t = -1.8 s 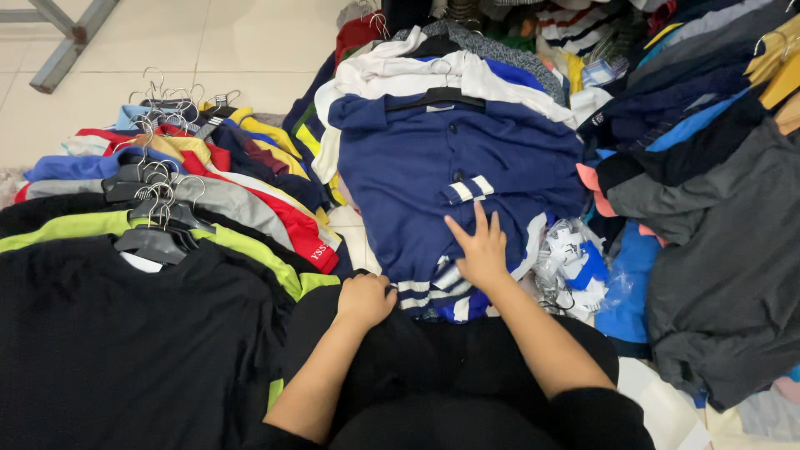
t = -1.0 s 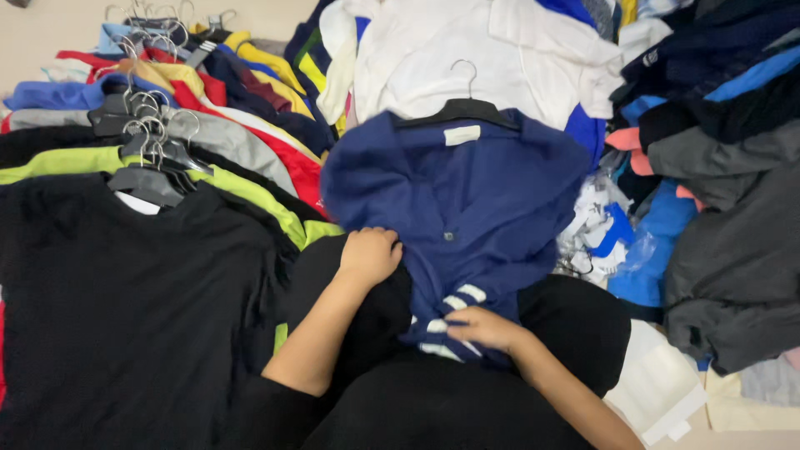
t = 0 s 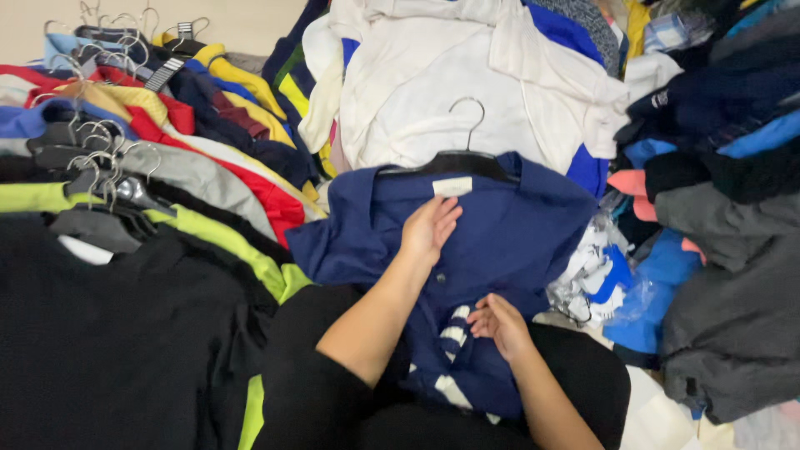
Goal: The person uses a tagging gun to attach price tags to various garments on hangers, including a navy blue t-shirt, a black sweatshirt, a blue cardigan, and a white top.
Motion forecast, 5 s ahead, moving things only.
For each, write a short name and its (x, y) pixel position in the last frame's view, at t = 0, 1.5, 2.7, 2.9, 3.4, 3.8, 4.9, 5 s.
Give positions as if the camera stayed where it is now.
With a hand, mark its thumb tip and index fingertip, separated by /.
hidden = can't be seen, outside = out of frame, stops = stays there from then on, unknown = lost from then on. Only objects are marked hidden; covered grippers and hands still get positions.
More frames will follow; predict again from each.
navy blue cardigan on hanger: (444, 262) (475, 255) stops
blue tagging gun: (612, 274) (612, 274) (666, 295) (626, 271) (674, 269) (625, 290) (623, 289) (616, 290)
left hand: (442, 206)/(446, 205) (450, 200)/(468, 188) stops
right hand: (492, 305)/(481, 313) (596, 285)/(594, 281) (656, 292)/(650, 290) (612, 269)/(609, 273) (651, 278)/(665, 262) (621, 297)/(612, 293) (604, 293)/(608, 288) (600, 293)/(603, 286)

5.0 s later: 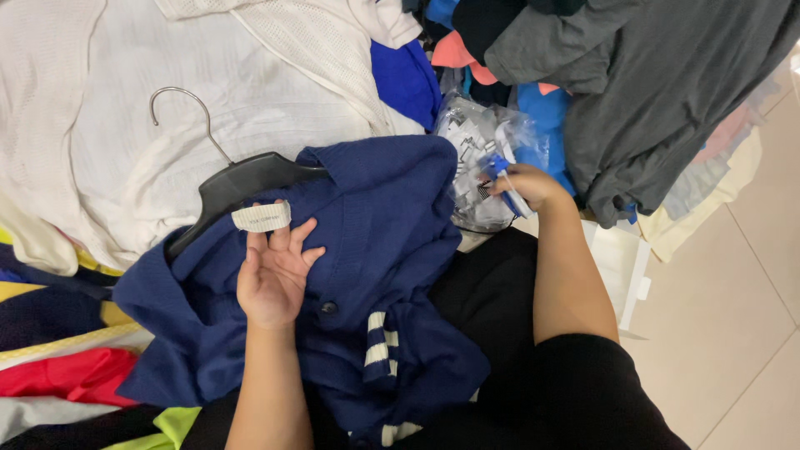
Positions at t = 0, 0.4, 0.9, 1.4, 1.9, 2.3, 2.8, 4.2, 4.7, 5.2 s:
navy blue cardigan on hanger: (325, 285) (311, 298) (201, 386) (197, 391) (199, 380) (196, 377) (181, 394) (226, 362) (230, 362) (294, 318)
blue tagging gun: (504, 179) (569, 191) (361, 294) (366, 231) (377, 210) (371, 205) (368, 209) (358, 221) (360, 221) (569, 144)
black and white striped price tag: (485, 189) (616, 181) (291, 233) (281, 248) (284, 248) (286, 244) (287, 252) (323, 258) stops
left hand: (252, 258)/(257, 213) (252, 264)/(258, 225) (254, 254)/(266, 219) (281, 245)/(281, 215) (282, 241)/(286, 217) (283, 239)/(287, 217) (284, 247)/(283, 226) (303, 246)/(300, 243) (300, 243)/(299, 237) (284, 252)/(288, 245)
right hand: (491, 198)/(490, 184) (556, 219)/(538, 178) (353, 321)/(333, 277) (343, 292)/(347, 242) (360, 254)/(366, 213) (353, 243)/(359, 204) (353, 247)/(355, 213) (358, 228)/(330, 260) (361, 224)/(340, 275) (569, 167)/(577, 159)

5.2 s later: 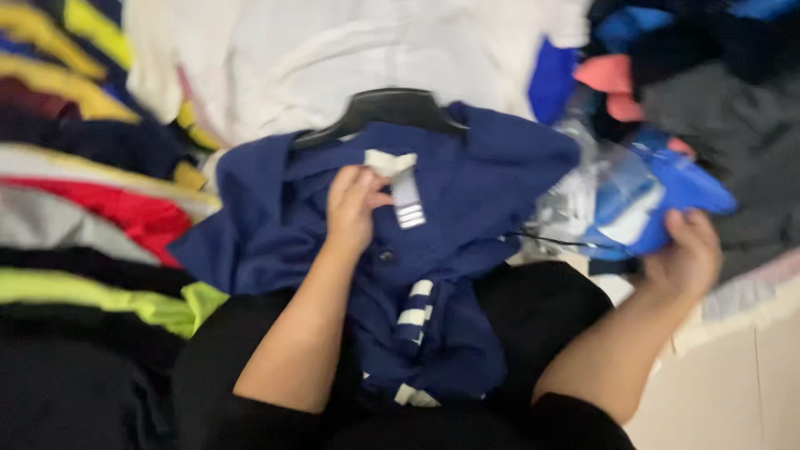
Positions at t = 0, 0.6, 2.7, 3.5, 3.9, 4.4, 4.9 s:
navy blue cardigan on hanger: (390, 244) (396, 257) hidden outside outside stops
blue tagging gun: (669, 200) (568, 195) hidden (567, 197) stops
white top on hanger: (356, 56) (356, 56) (356, 56) (356, 56) (394, 143) (397, 146) (431, 203)
black and white striped price tag: (406, 200) (357, 173) outside hidden hidden hidden hidden
left hand: (375, 184)/(378, 181) (371, 227)/(362, 215) unknown
right hand: (669, 220)/(678, 216) (598, 217)/(604, 216) unknown

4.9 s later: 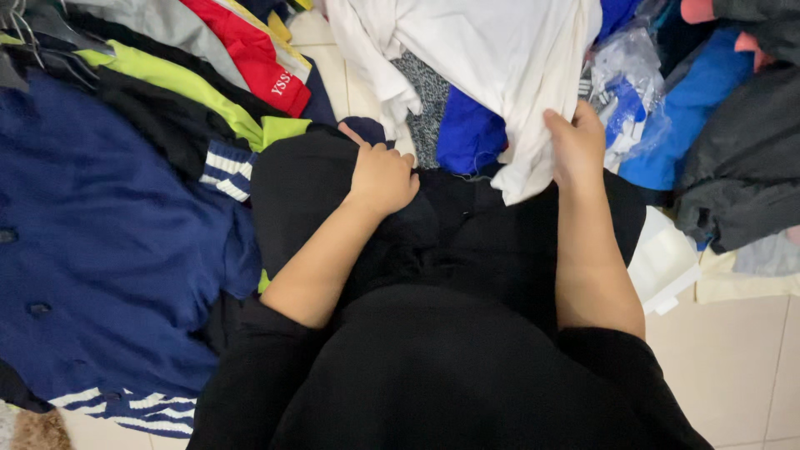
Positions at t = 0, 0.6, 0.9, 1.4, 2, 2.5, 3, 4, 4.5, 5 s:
white top on hanger: hidden outside outside outside outside (612, 7) (551, 106) (459, 199) (497, 166) (502, 132)
left hand: (416, 183)/(406, 173) (357, 71)/(327, 49) (340, 43)/(320, 36) (345, 37)/(341, 40) (429, 181)/(417, 148) (447, 247)/(468, 228) (482, 248)/(492, 247) (462, 266)/(449, 258) (467, 138)/(466, 131) (477, 122)/(471, 120)
right hand: (550, 118)/(558, 111) (581, 168)/(590, 154) (577, 166)/(581, 150) (575, 165)/(575, 150) (497, 200)/(493, 179) (514, 257)/(520, 270) (535, 430)/(542, 385) (458, 239)/(456, 234) (659, 107)/(653, 108) (638, 124)/(639, 131)

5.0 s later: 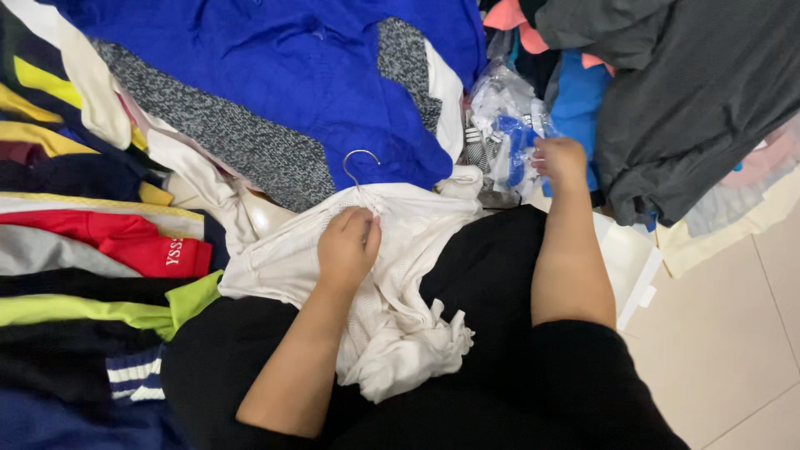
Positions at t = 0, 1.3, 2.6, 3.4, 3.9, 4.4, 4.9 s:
blue tagging gun: (516, 144) (422, 199) (428, 212) (428, 212) (428, 212) (428, 212) (445, 200)
white top on hanger: (381, 275) (366, 284) (366, 275) (381, 270) (364, 278) (360, 288) (361, 287)
black and white striped price tag: hidden hidden hidden (515, 141) (436, 177) (378, 201) (377, 208)
left hand: (377, 225)/(371, 224) (361, 208)/(348, 180) (362, 208)/(353, 181) (356, 207)/(354, 185) (360, 204)/(354, 179) (373, 208)/(370, 197) (373, 208)/(368, 206)
right hand: (538, 148)/(543, 152) (422, 229)/(425, 199) (560, 126)/(559, 129) (525, 151)/(538, 142) (436, 190)/(429, 184) (384, 214)/(396, 203) (428, 216)/(439, 192)

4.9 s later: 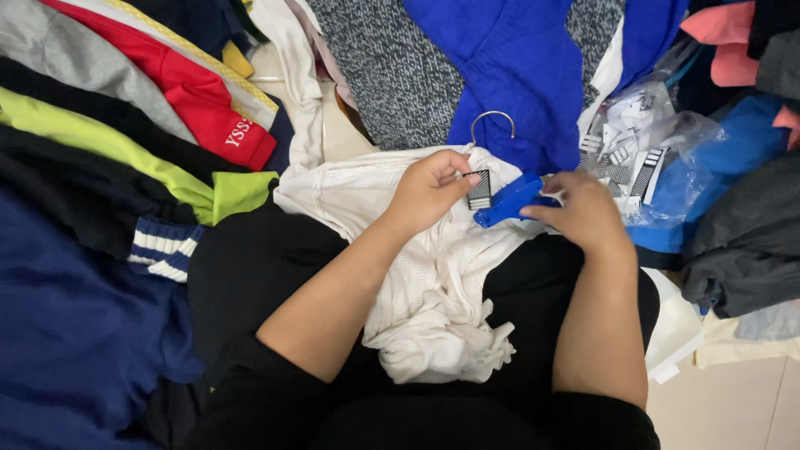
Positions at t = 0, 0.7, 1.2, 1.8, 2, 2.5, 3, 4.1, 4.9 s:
blue tagging gun: (519, 201) (565, 191) (548, 186) (544, 185) (537, 186) (531, 199) (539, 202) (565, 194) (561, 195)
white top on hanger: (425, 262) (419, 261) (419, 264) (419, 264) (416, 266) (414, 265) (411, 265) (404, 264) (404, 264)
left hand: (474, 187)/(469, 182) (458, 173)/(453, 167) (465, 175)/(461, 168) (472, 179)/(469, 170) (467, 178)/(466, 156) (473, 182)/(468, 151) (475, 187)/(463, 150) (468, 173)/(467, 158) (465, 171)/(463, 157)
right hand: (526, 219)/(547, 199) (549, 214)/(567, 188) (526, 206)/(541, 198) (522, 208)/(539, 193) (519, 210)/(532, 190) (496, 233)/(471, 201) (498, 236)/(470, 177) (523, 211)/(486, 177) (519, 216)/(484, 182)

